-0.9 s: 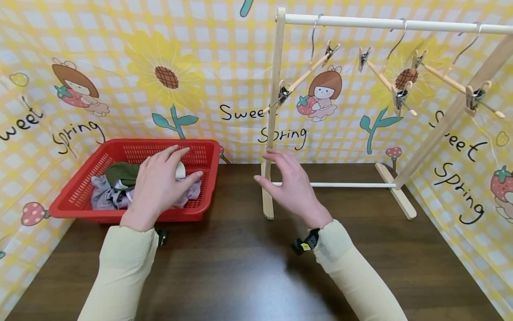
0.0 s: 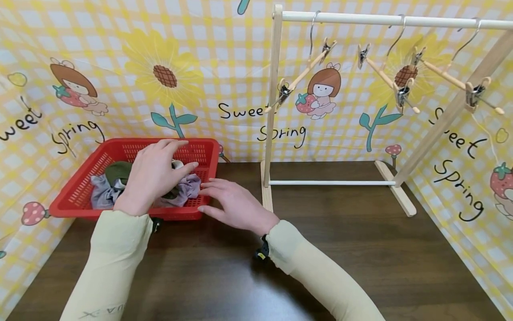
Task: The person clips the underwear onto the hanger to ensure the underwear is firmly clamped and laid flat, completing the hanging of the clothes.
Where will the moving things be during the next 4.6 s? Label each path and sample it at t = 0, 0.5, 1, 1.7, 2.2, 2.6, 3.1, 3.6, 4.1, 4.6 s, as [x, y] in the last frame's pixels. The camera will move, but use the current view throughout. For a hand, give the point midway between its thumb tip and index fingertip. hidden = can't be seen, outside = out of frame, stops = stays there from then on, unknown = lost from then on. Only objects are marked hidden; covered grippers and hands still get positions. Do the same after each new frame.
lilac underwear: [185, 189] [185, 189] [185, 189] [190, 190] [188, 188] [182, 183] [181, 169] [188, 177] [200, 184] [207, 200]
left hand: [185, 154] [187, 149] [190, 157] [186, 183] [184, 171] [176, 150] [163, 113] [172, 107] [196, 115] [212, 133]
right hand: [193, 202] [192, 205] [193, 205] [193, 206] [193, 205] [193, 205] [193, 205] [201, 192] [209, 184] [211, 192]

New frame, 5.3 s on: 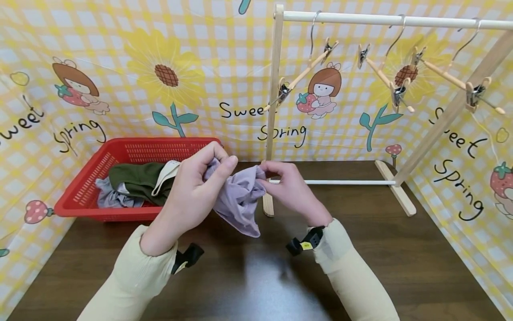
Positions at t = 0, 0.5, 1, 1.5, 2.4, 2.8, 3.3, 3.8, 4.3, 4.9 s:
lilac underwear: [239, 196] [241, 208] [268, 206] [272, 197] [270, 202] [277, 250] [285, 267] [279, 254] [282, 253] [284, 252]
left hand: [223, 166] [236, 189] [239, 196] [224, 176] [210, 187] [242, 188] [244, 211] [236, 187] [253, 255] [243, 306]
right hand: [247, 179] [257, 178] [275, 169] [289, 161] [337, 163] [311, 175] [293, 199] [297, 201] [301, 225] [311, 228]

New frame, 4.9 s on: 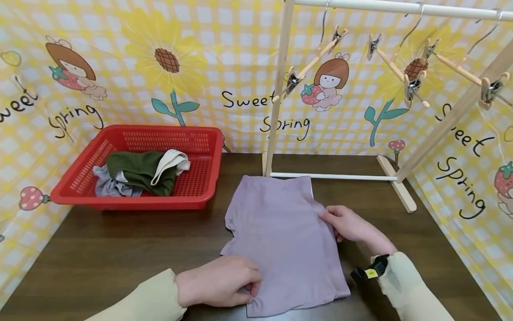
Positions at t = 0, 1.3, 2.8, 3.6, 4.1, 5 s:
left hand: [242, 297] [257, 211] [264, 165] [268, 115] stops
right hand: [312, 222] [298, 215] [304, 209] [303, 213] [322, 185] [456, 57]

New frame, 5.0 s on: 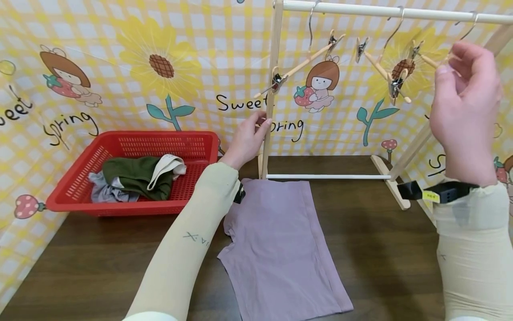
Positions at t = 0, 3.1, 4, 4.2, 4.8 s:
wooden clip hanger: [439, 66] [465, 66] [410, 133] [397, 140] [361, 155]
right hand: [439, 57] [456, 62] [393, 128] [385, 135] [356, 150]

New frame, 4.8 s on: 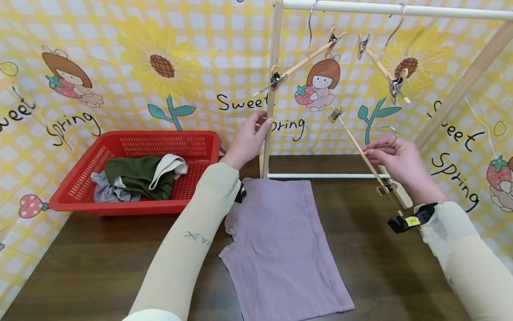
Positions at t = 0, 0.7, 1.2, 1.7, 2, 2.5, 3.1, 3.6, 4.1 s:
wooden clip hanger: [362, 154] [346, 175] [340, 191] [331, 205] [328, 215] [328, 224] [327, 226] stops
left hand: [262, 118] [259, 126] [265, 176] [262, 224] [261, 227] stops
right hand: [357, 148] [342, 171] [337, 186] [330, 199] [326, 208] [325, 218] [324, 220] [333, 216] [335, 216]

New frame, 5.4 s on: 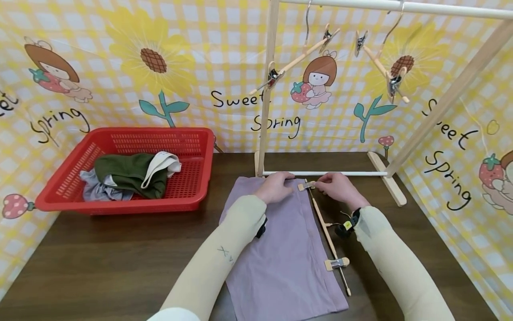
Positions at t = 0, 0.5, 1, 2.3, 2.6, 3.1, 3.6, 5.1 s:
left hand: [286, 182] [285, 185] [284, 186] [279, 179] [282, 179] [283, 180] [256, 187] [242, 173]
right hand: [306, 184] [300, 184] [301, 182] [300, 178] [297, 179] [295, 179] [301, 176] [303, 173]

